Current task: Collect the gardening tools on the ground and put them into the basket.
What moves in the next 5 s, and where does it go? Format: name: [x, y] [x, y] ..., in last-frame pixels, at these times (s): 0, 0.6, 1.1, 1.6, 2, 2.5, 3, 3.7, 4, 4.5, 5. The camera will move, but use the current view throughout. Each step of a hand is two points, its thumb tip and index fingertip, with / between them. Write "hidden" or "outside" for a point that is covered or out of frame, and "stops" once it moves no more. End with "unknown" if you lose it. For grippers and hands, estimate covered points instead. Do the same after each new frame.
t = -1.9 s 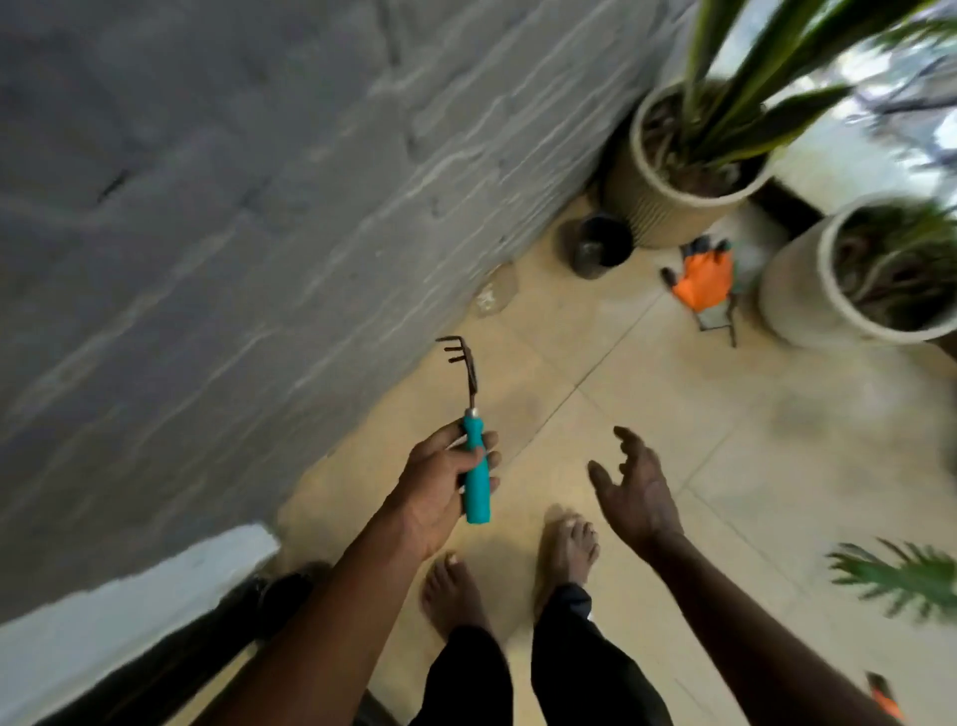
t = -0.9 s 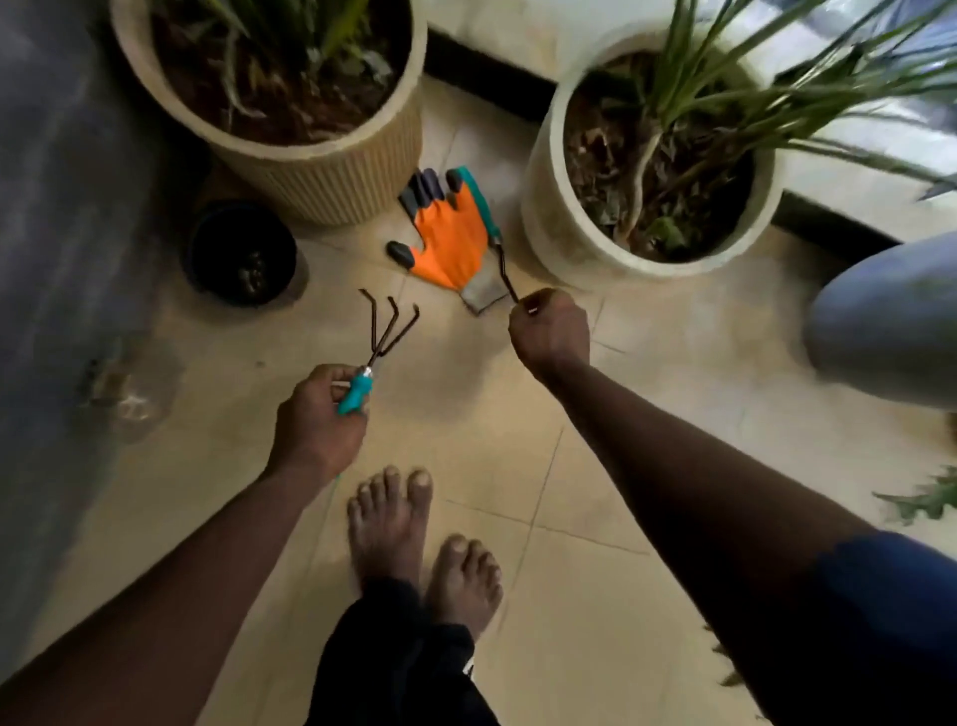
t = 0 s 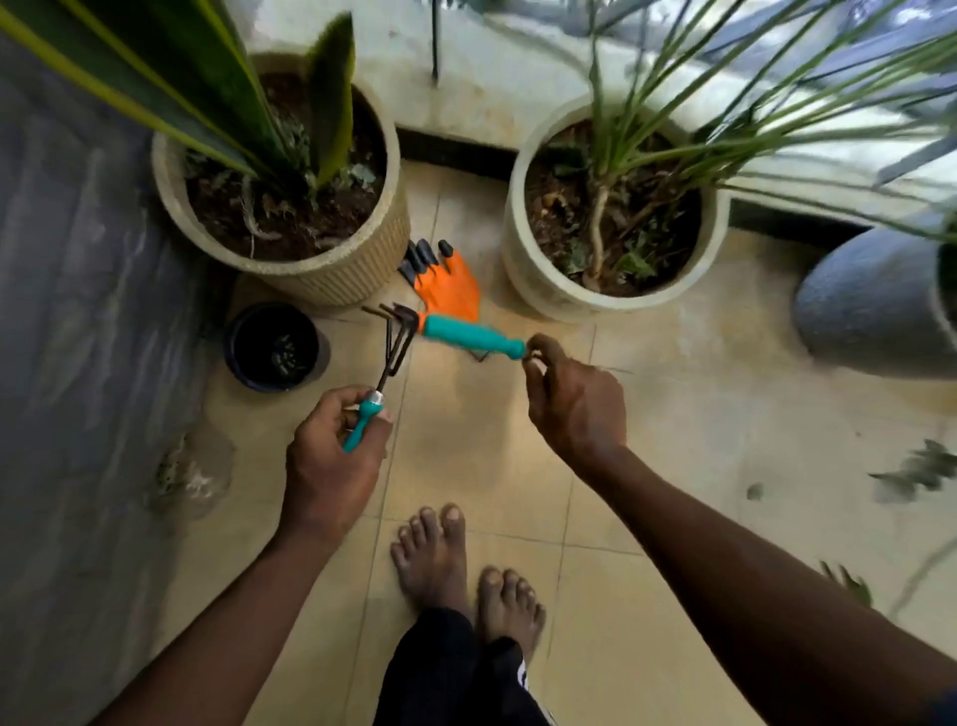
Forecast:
thin weeder with teal handle: [508, 347] hidden hidden hidden hidden hidden hidden hidden hidden hidden outside

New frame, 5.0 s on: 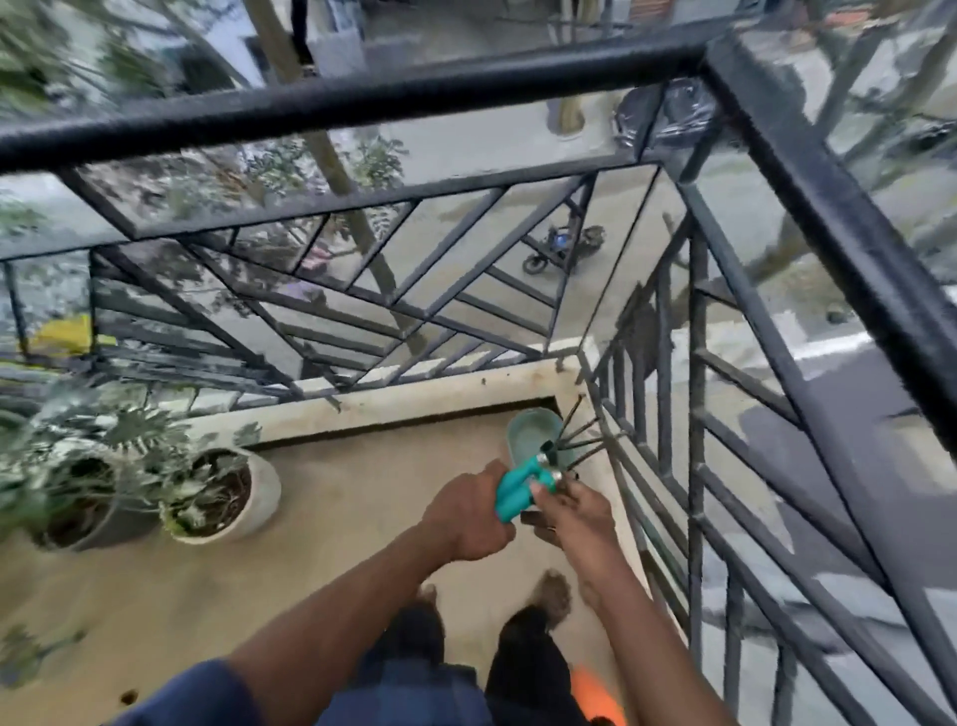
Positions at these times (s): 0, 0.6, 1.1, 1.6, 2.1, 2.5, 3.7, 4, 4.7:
three-prong hand cultivator with teal handle: [538, 461] [517, 450] [523, 460] [524, 457] [523, 459] [523, 459] hidden hidden hidden
thin weeder with teal handle: [552, 477] [565, 460] [564, 470] [547, 453] [548, 452] [548, 452] hidden hidden hidden
left hand: [512, 524]/[505, 483] [510, 475]/[503, 473] [523, 469]/[519, 482] [527, 475]/[521, 477] [502, 434]/[495, 414] [440, 373]/[428, 353] outside outside outside
right hand: [533, 486]/[532, 480] [558, 470]/[557, 469] [561, 473]/[564, 474] [560, 473]/[564, 465] [559, 452]/[562, 427] [516, 385]/[511, 349] [206, 602]/[171, 575] outside/[41, 724] outside

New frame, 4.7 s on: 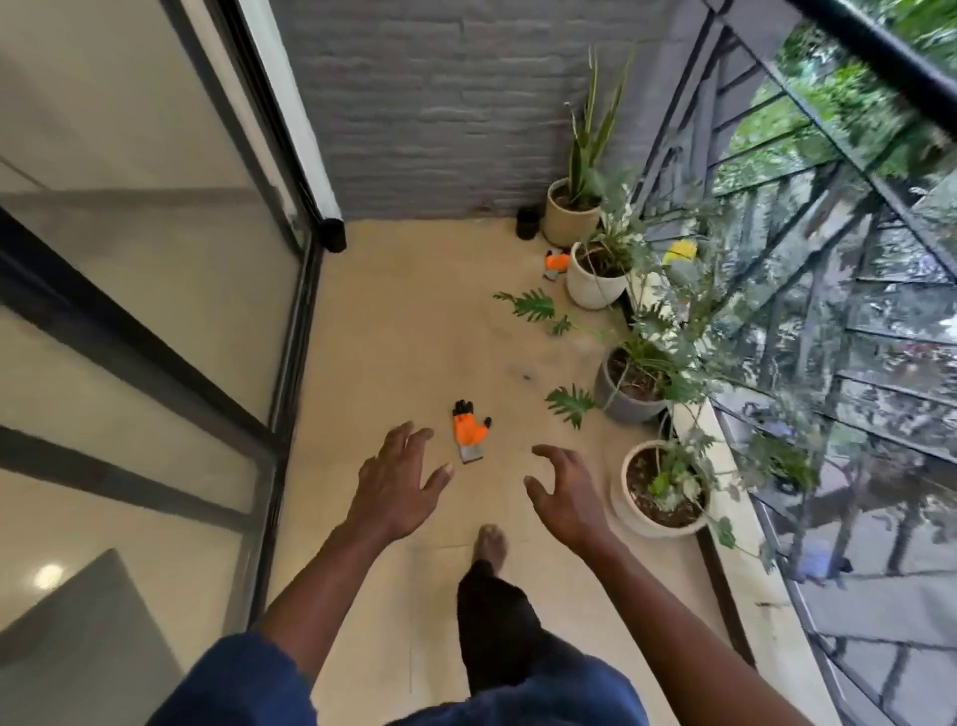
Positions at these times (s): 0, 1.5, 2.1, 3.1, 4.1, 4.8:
orange gardening glove with grey cuff: [556, 263] [556, 263] [556, 263] [556, 263] [551, 257] [551, 151]
left hand: [446, 462]/[428, 428] [413, 116]/[417, 110] [478, 85]/[487, 84] [518, 186]/[527, 192] [535, 253]/[543, 257] [534, 140]/[546, 143]
right hand: [527, 480]/[535, 450] [465, 159]/[480, 156] [517, 140]/[531, 147] [510, 223]/[522, 238] [521, 283]/[537, 295] [513, 176]/[532, 187]

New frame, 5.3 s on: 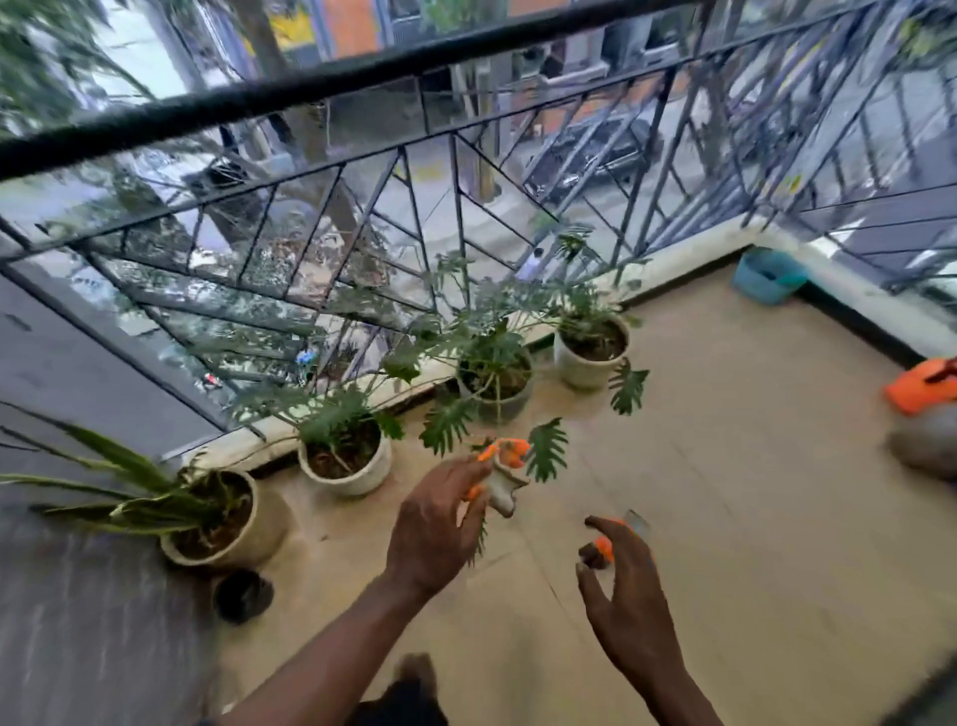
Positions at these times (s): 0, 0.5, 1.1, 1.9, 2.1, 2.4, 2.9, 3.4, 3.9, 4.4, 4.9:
orange gardening glove with grey cuff: [501, 467] [601, 486] [598, 511] [610, 512] [632, 491] [701, 412] [839, 239] [844, 228] [947, 195] outside [950, 133]
orange gardening glove with grey cuff: [606, 546] [606, 546] [616, 539] [620, 555] [650, 524] [704, 443] [812, 308] [804, 241] [886, 209] [936, 166] [943, 142]
left hand: [485, 496]/[491, 466] [598, 498]/[594, 469] [595, 517]/[592, 499] [606, 515]/[600, 499] [630, 495]/[624, 477] [697, 419]/[693, 396] [841, 245]/[833, 213] [855, 230]/[848, 200] [927, 215]/[915, 156] [940, 152]/[921, 151] [934, 116]/[931, 114]
right hand: [580, 575]/[592, 529] [664, 574]/[672, 551] [630, 550]/[627, 540] [647, 540]/[640, 533] [672, 512]/[667, 510] [735, 436]/[732, 433] [870, 251]/[856, 264] [852, 222]/[854, 199] outside outside outside

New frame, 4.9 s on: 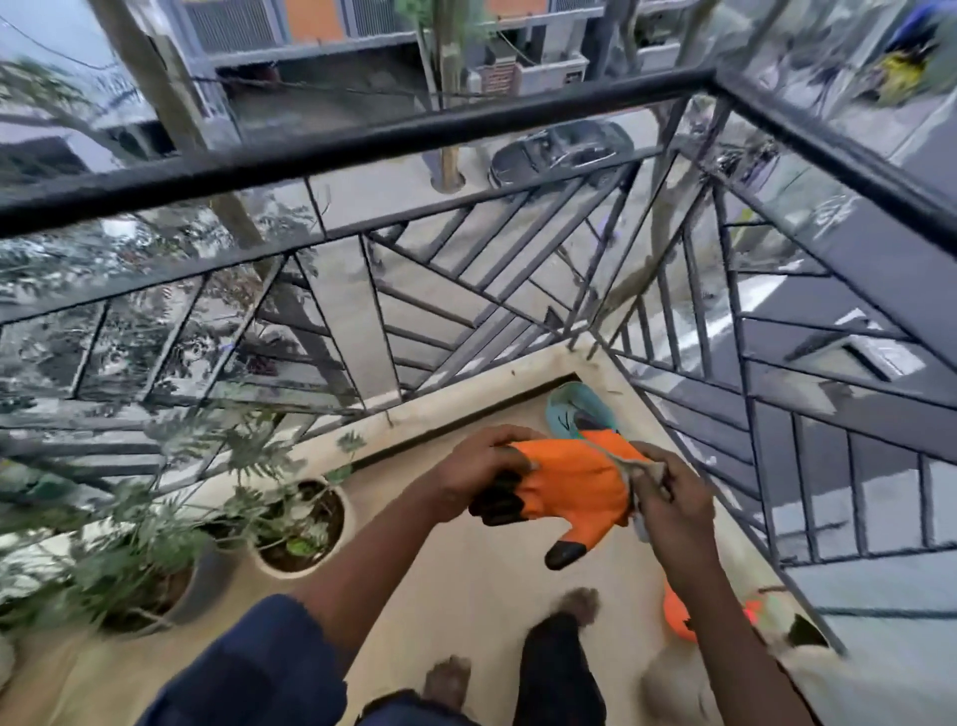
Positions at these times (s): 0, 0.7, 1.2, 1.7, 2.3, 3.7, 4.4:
orange gardening glove with grey cuff: [570, 485] [640, 384] [618, 388] [594, 414] [583, 408] [666, 385] hidden
orange gardening glove with grey cuff: [610, 448] [678, 355] [648, 360] [612, 397] [595, 414] hidden hidden
left hand: [534, 468]/[545, 450] [617, 361]/[607, 339] [597, 363]/[602, 351] [585, 391]/[587, 386] [584, 401]/[565, 397] [487, 466]/[460, 449] outside
right hand: [639, 474]/[629, 448] [692, 372]/[687, 358] [660, 376]/[654, 364] [620, 411]/[617, 406] [603, 415]/[603, 410] [517, 404]/[494, 385] outside

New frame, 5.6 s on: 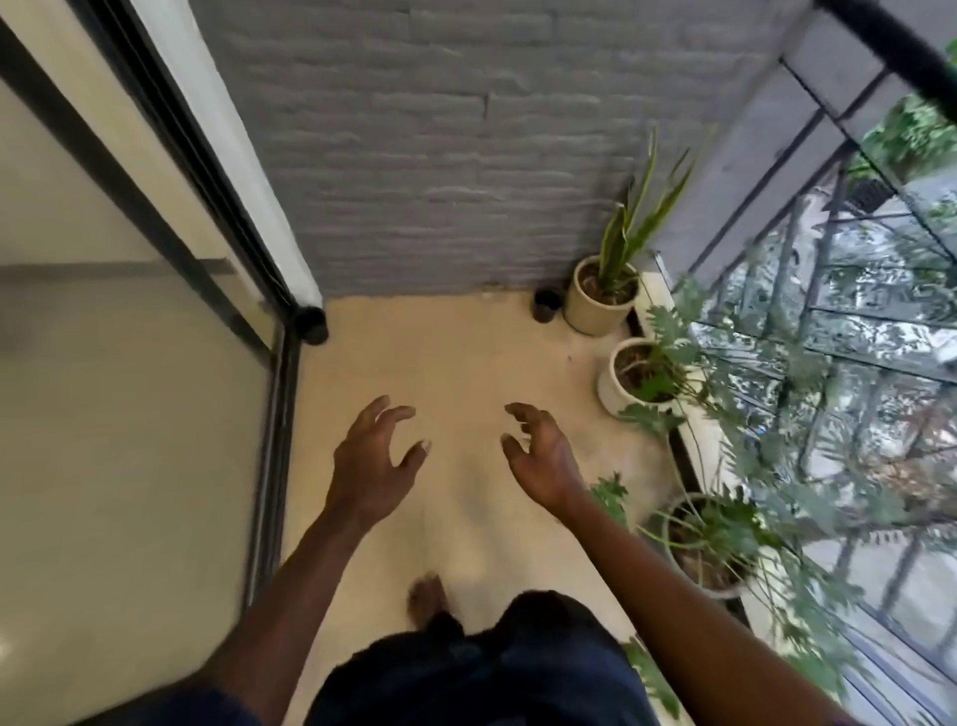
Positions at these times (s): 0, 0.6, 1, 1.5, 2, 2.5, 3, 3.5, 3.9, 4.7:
small black plastic pot with slotted base: [311, 325] [311, 325] [311, 325] [311, 325] [309, 325] [327, 302] [378, 221] [551, 173] [708, 224] outside
left hand: [427, 444]/[413, 416] [325, 293]/[323, 274] [289, 282]/[271, 266] [305, 316]/[288, 315] [306, 314]/[292, 316] [303, 277]/[307, 289] [348, 192]/[355, 197] [517, 108]/[532, 120] [690, 128]/[715, 141] outside
right hand: [507, 440]/[508, 411] [426, 280]/[427, 265] [375, 252]/[376, 244] [333, 296]/[338, 298] [308, 297]/[322, 307] [340, 274]/[332, 284] [403, 199]/[388, 201] [562, 154]/[540, 176] [722, 190]/[762, 213] outside

